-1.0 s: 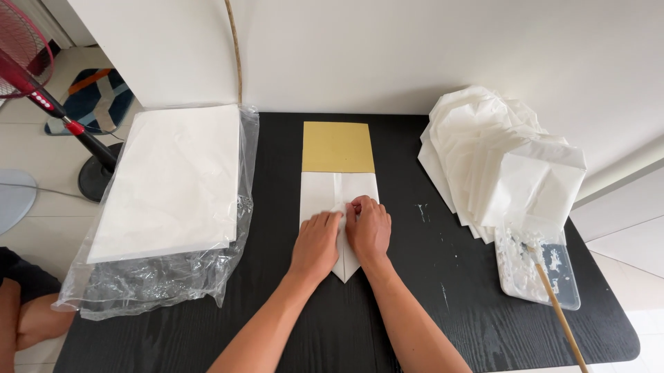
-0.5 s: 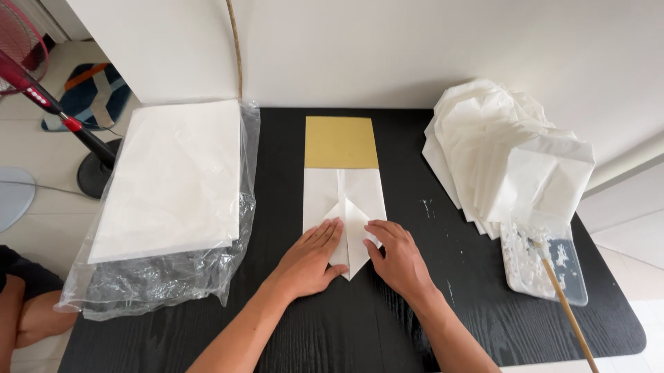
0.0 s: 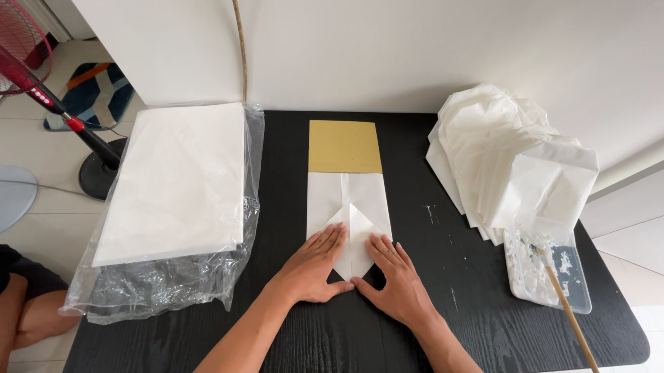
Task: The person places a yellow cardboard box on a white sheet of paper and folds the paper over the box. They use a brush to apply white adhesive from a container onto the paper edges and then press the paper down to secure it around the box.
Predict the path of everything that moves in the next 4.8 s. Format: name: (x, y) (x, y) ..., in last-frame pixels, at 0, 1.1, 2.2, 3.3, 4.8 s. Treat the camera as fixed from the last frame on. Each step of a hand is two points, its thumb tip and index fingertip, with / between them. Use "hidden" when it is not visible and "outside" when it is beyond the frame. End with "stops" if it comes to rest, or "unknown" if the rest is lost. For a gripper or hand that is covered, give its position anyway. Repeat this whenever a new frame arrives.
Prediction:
folded white paper sheet: (349, 220) (341, 273) (338, 279) stops
flat yellow cardboard box: (344, 148) (342, 190) (340, 192) (336, 192) (334, 191)
left hand: (354, 285)/(346, 230) (335, 276)/(328, 253) (326, 286)/(330, 276) (334, 304)/(339, 300) (329, 300)/(333, 288)
right hand: (354, 281)/(367, 241) (351, 279)/(359, 272) (360, 290)/(354, 285) (349, 307)/(343, 300) (349, 300)/(352, 298)

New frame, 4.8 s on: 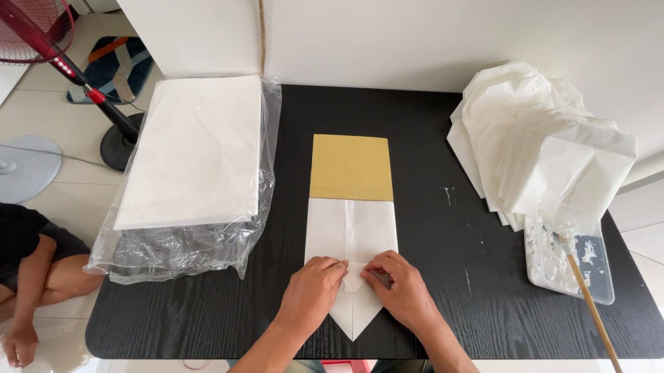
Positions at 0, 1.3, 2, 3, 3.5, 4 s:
folded white paper sheet: (351, 259) (353, 256) (355, 245) (357, 242) (354, 234) (352, 233)
flat yellow cardboard box: (351, 168) (360, 166) (364, 160) (358, 156) stops
wooden-handled glue brush: (590, 301) (590, 301) (590, 301) (590, 301) (590, 301) outside
left hand: (341, 275)/(346, 264) (338, 271)/(340, 251) (350, 244)/(351, 222) (353, 251)/(359, 226) (348, 245)/(347, 224) (354, 252)/(332, 228)
right hand: (362, 276)/(364, 274) (372, 266)/(369, 263) (367, 247)/(367, 242) (366, 250)/(364, 240) (507, 362)/outside (655, 343)/(659, 338)

